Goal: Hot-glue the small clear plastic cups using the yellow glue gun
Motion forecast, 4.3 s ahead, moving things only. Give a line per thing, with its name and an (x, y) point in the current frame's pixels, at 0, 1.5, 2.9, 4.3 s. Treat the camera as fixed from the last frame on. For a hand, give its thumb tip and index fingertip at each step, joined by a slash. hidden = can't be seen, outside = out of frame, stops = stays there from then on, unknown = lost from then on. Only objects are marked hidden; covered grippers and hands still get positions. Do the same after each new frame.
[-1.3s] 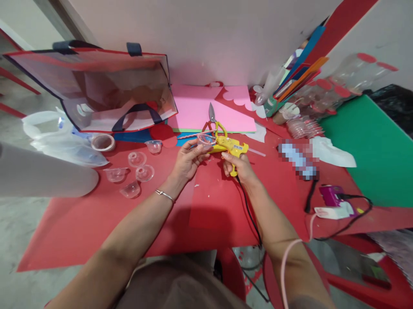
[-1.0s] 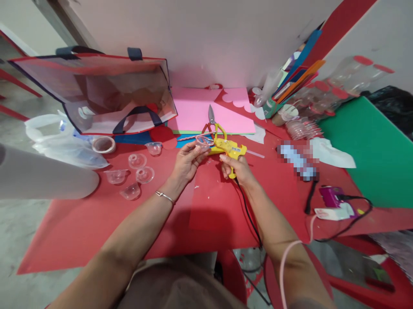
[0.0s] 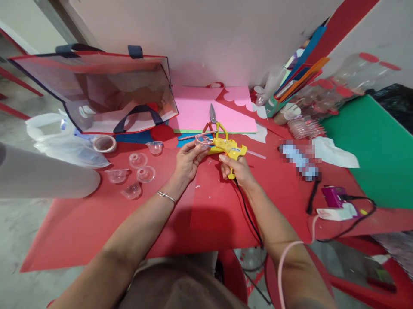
left hand: (203, 146)/(197, 144) (208, 150)/(207, 147) (206, 149)/(202, 146) (205, 149)/(201, 142)

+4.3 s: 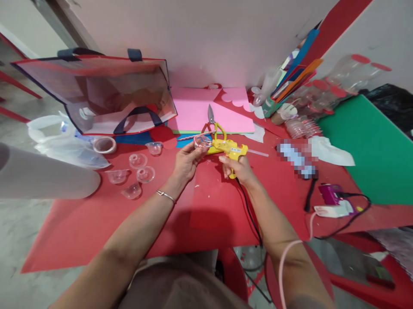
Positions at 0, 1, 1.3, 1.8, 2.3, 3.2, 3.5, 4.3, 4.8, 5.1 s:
right hand: (219, 158)/(226, 168) (225, 155)/(226, 162) (224, 157)/(227, 164) (222, 158)/(227, 167) (224, 158)/(225, 163) (221, 159)/(226, 168) (220, 159)/(224, 168) (224, 157)/(222, 160) (222, 159)/(224, 166) (221, 159)/(227, 169)

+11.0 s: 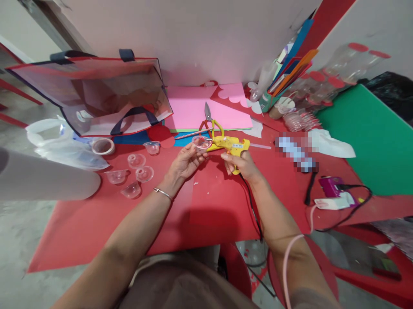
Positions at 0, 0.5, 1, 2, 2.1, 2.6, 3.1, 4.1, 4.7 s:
right hand: (221, 155)/(224, 161) (220, 156)/(225, 164) (221, 156)/(226, 163) (218, 157)/(226, 169) (218, 157)/(226, 169) (217, 158)/(224, 167) (221, 154)/(225, 161) (222, 154)/(227, 163) (216, 156)/(223, 167)

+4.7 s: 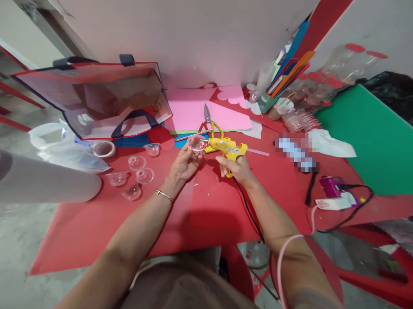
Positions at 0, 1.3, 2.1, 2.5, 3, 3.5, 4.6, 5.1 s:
yellow glue gun: (230, 150) (227, 151) (232, 150) (228, 150) (233, 149) (232, 150) (233, 150) (242, 142)
small clear plastic cup: (197, 144) (194, 143) (195, 140) (194, 142) (191, 140) (193, 142) (196, 141) (209, 151)
left hand: (197, 143)/(195, 134) (194, 141)/(193, 133) (195, 142)/(195, 135) (194, 142)/(194, 133) (188, 141)/(193, 134) (192, 141)/(196, 138) (194, 141)/(196, 137) (206, 155)/(205, 142)
right hand: (216, 158)/(223, 168) (215, 160)/(219, 166) (220, 155)/(222, 160) (215, 159)/(219, 165) (220, 157)/(223, 163) (219, 157)/(222, 164) (222, 154)/(223, 157) (228, 150)/(225, 148)

